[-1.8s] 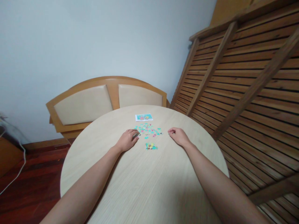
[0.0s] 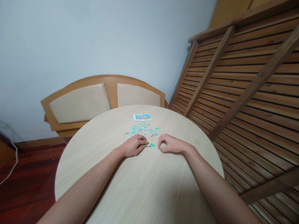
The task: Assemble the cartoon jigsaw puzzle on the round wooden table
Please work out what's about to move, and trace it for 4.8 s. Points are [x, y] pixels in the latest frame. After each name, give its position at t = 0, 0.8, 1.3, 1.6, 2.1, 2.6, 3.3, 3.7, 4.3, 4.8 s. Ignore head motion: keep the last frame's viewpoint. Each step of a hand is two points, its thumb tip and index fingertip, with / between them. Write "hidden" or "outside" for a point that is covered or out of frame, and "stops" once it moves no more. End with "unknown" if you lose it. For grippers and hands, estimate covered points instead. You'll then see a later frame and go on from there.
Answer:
turquoise puzzle piece with a dark spot: [159, 148] [158, 149] [152, 154] [150, 153] [149, 151] stops
right hand: [162, 150]/[158, 148] [160, 152]/[157, 148] [153, 156]/[150, 152] [150, 155]/[148, 152] [148, 153]/[148, 149] [147, 151]/[147, 148] [151, 150]/[149, 147] [151, 151]/[148, 149] stops

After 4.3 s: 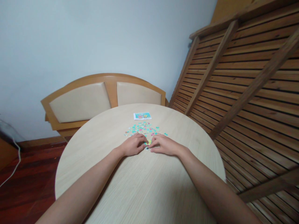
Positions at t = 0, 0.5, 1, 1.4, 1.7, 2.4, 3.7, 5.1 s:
left hand: [147, 145]/[150, 145] [146, 146]/[149, 144] [146, 148]/[149, 145] [133, 136]/[135, 134] [126, 132]/[125, 132] [133, 136]/[133, 136] [128, 132]/[127, 133] [139, 135]/[139, 134]
right hand: [151, 152]/[147, 149] [151, 152]/[148, 150] [151, 154]/[148, 151] [164, 136]/[160, 134] [167, 136]/[163, 134] [166, 136]/[161, 135] [164, 137]/[160, 135] [156, 138]/[154, 134]

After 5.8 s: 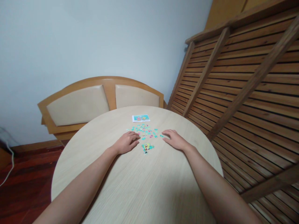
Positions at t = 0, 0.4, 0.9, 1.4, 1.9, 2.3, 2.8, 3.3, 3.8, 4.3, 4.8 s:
turquoise puzzle piece with a dark spot: [137, 137] [137, 137] [137, 137] [137, 137] [137, 137] [137, 137] [138, 140] [138, 144] [139, 145] [144, 144] [147, 145]
left hand: [139, 142]/[141, 139] [145, 151]/[148, 144] [147, 156]/[150, 147] [147, 157]/[151, 149] [138, 141]/[139, 138] [130, 137]/[132, 135] [137, 141]/[139, 140] [139, 144]/[139, 143] [137, 146]/[141, 143] [145, 145]/[144, 138] [146, 145]/[146, 138]
right hand: [163, 138]/[161, 135] [163, 138]/[160, 138] [160, 136]/[157, 132] [160, 135]/[157, 133] [153, 141]/[149, 138] [150, 148]/[147, 141] [150, 149]/[147, 142] [150, 149]/[147, 142] [150, 147]/[146, 142] [146, 148]/[145, 142] [149, 151]/[148, 146]

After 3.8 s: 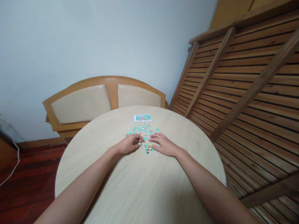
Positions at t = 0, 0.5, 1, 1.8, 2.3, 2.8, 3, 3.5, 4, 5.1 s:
turquoise puzzle piece with a dark spot: [141, 144] [146, 144] [148, 145] [150, 151] [150, 152] [150, 152] [150, 152] [152, 154] stops
left hand: [139, 146]/[143, 143] [147, 145]/[146, 137] [148, 145]/[148, 138] [146, 150]/[150, 146] [146, 150]/[150, 147] [146, 151]/[150, 147] [147, 150]/[150, 147] [142, 143]/[144, 140] [125, 133]/[125, 131] [126, 136]/[126, 135]
right hand: [151, 147]/[148, 142] [148, 148]/[146, 142] [151, 151]/[149, 145] [151, 157]/[149, 151] [151, 156]/[148, 151] [151, 153]/[149, 152] [151, 153]/[149, 153] [151, 153]/[149, 151] [152, 151]/[150, 150] [157, 142]/[155, 138]

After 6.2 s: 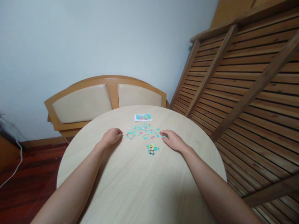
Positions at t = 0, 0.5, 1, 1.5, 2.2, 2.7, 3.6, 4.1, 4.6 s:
turquoise and white puzzle piece: [126, 137] [126, 137] [126, 137] [138, 145] [146, 152] [148, 151] [148, 152] stops
left hand: [122, 135]/[122, 135] [122, 136]/[123, 135] [125, 134]/[125, 135] [138, 142]/[137, 140] [145, 151]/[145, 149] [144, 150]/[146, 150] [145, 151]/[147, 150] [146, 151]/[147, 151] [127, 135]/[128, 134]
right hand: [163, 138]/[159, 134] [162, 138]/[158, 134] [162, 138]/[158, 135] [158, 140]/[154, 137] [152, 156]/[148, 149] stops

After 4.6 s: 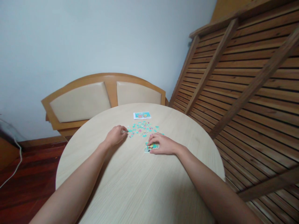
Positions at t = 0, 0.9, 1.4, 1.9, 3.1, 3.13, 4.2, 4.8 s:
small turquoise puzzle piece: [130, 132] [132, 134] [138, 141] [139, 142] [145, 146] stops
left hand: [126, 133]/[127, 132] [133, 134]/[133, 134] [137, 139]/[141, 141] [138, 142]/[140, 141] [146, 145]/[146, 147] [146, 145]/[145, 147] [145, 146]/[145, 148] [142, 143]/[143, 145]

